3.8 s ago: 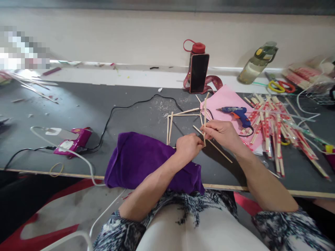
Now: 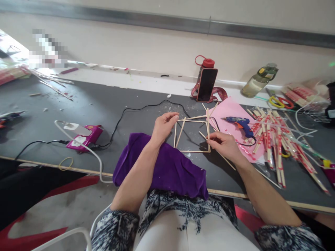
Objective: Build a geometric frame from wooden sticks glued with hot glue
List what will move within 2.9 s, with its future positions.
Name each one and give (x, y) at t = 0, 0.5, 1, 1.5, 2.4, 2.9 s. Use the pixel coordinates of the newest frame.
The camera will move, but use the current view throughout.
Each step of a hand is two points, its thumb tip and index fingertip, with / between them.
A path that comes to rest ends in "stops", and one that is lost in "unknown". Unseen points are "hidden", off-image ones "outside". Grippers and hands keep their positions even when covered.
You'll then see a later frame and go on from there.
thin wooden stick: (208, 129) (194, 137) (193, 135) (194, 133) (204, 127) (216, 131)
left hand: (178, 117)/(179, 115) (179, 119)/(180, 116) (178, 122)/(180, 119) (177, 119)/(178, 119) (177, 133)/(174, 135) (175, 128)/(171, 132)
right hand: (208, 142)/(206, 141) (210, 138)/(208, 138) (198, 138)/(198, 139) (200, 139)/(200, 139) (208, 139)/(204, 139) (215, 142)/(212, 143)

